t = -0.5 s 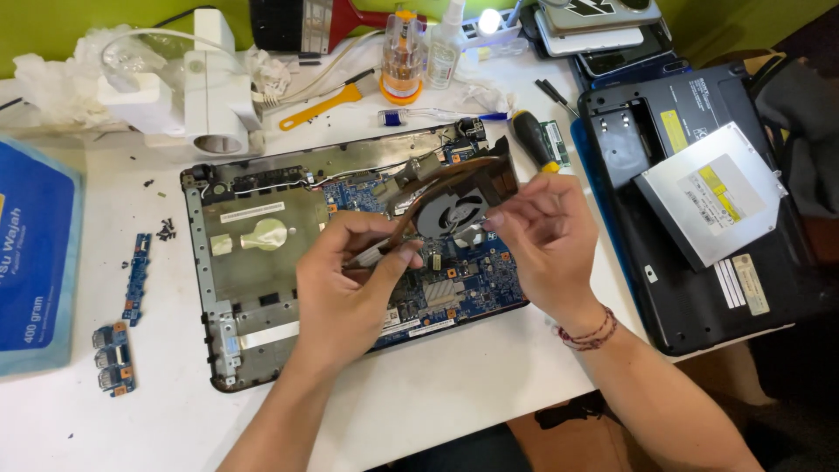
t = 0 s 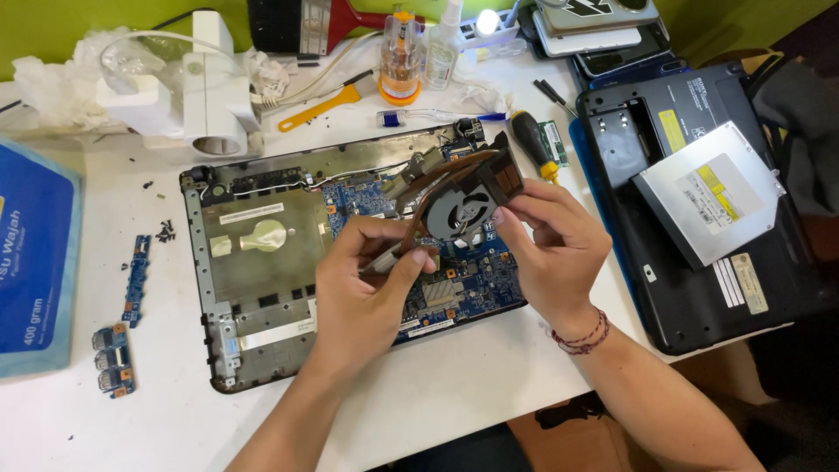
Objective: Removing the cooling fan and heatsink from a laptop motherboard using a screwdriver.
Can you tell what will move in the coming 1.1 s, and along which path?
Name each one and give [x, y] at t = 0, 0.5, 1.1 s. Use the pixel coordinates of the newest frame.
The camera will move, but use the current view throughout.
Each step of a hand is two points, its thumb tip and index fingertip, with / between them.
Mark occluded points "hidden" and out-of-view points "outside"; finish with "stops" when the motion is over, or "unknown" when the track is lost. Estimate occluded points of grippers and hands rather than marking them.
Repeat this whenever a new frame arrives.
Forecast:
left hand: [420, 251]/[412, 235] [440, 255]/[432, 245] [431, 257]/[420, 242]
right hand: [502, 211]/[508, 202] [505, 201]/[506, 193] [511, 204]/[531, 174]

